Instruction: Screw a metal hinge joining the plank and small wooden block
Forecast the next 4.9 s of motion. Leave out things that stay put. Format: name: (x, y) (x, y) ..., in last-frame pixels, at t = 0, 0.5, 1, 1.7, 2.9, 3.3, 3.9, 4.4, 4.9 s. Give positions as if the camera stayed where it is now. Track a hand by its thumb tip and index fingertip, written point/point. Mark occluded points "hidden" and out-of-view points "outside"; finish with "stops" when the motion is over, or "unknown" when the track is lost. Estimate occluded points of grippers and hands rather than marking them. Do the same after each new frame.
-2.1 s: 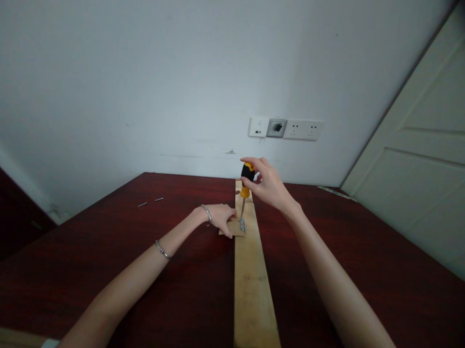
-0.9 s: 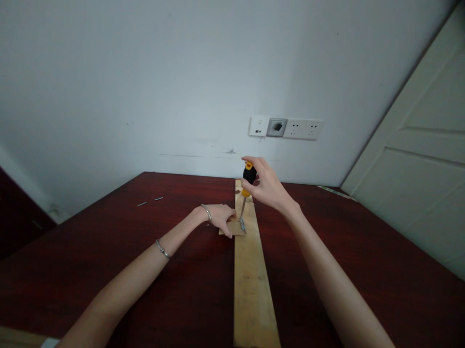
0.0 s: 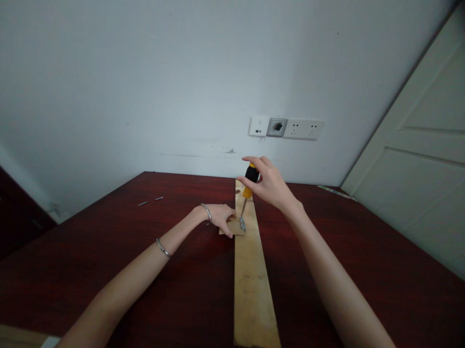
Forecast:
yellow and black screwdriver: (248, 189) (243, 189) (246, 189) (246, 189) (254, 213) stops
right hand: (243, 178)/(242, 160) (244, 179)/(240, 162) (245, 178)/(242, 161) (243, 179)/(241, 160) (247, 200)/(247, 193) (244, 202)/(248, 193) (249, 199)/(248, 198) (244, 219)/(236, 213) (243, 219)/(234, 211)

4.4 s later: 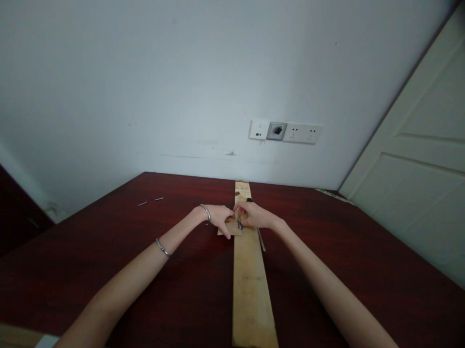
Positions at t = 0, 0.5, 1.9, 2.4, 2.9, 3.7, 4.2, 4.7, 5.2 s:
left hand: (228, 240)/(231, 222) (228, 239)/(229, 224) (232, 234)/(232, 220) (232, 234)/(237, 215) (232, 232)/(234, 220) stops
right hand: (243, 221)/(235, 215) (242, 221)/(233, 212) (244, 214)/(235, 207) (246, 214)/(237, 211) (243, 216)/(237, 212) (243, 214)/(236, 207) (244, 214)/(239, 208) stops

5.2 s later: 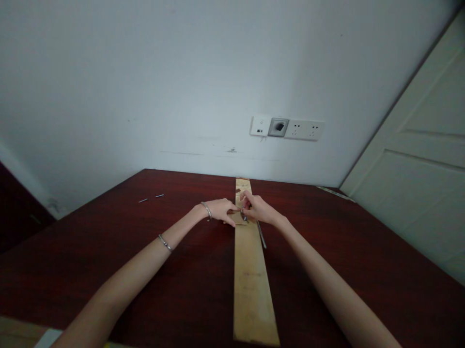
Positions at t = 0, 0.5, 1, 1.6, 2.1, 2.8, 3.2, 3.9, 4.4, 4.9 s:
silver screw: (242, 211) (246, 207) (248, 201) (235, 196) hidden hidden (154, 203) stops
left hand: (235, 226)/(238, 216) (232, 230)/(239, 210) (236, 212)/(243, 201) (230, 196)/(230, 198) (161, 202)/(159, 203) (154, 207)/(156, 209) (201, 210)/(203, 201) (237, 230)/(241, 212) stops
right hand: (245, 210)/(241, 202) (248, 206)/(245, 196) (247, 203)/(244, 192) (248, 199)/(242, 184) (252, 198)/(246, 191) (255, 199)/(251, 194) (248, 207)/(253, 193) (250, 197)/(252, 191) (254, 210)/(249, 205) (254, 207)/(255, 200)

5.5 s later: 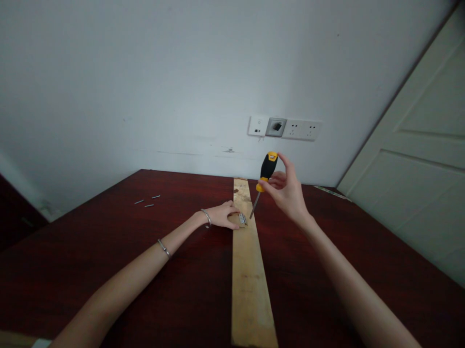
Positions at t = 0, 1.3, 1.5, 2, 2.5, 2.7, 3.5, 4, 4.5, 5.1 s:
yellow and black screwdriver: (262, 183) (252, 188) (252, 188) (255, 186) (251, 188) stops
right hand: (261, 181)/(278, 155) (251, 189)/(264, 163) (252, 189)/(264, 162) (256, 186)/(270, 159) (252, 189)/(265, 162) (252, 189)/(265, 162) (252, 191)/(264, 161) (253, 193)/(263, 161) (250, 185)/(258, 162) (251, 181)/(256, 158)

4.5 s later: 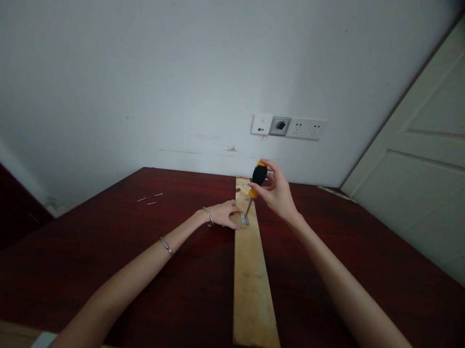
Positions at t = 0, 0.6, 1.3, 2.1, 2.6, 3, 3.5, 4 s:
right hand: (252, 185)/(260, 161) (254, 180)/(259, 157) (256, 180)/(256, 155) (252, 184)/(252, 159) (253, 184)/(253, 156) (253, 184)/(252, 156) (253, 186)/(251, 156) (251, 184)/(251, 161)

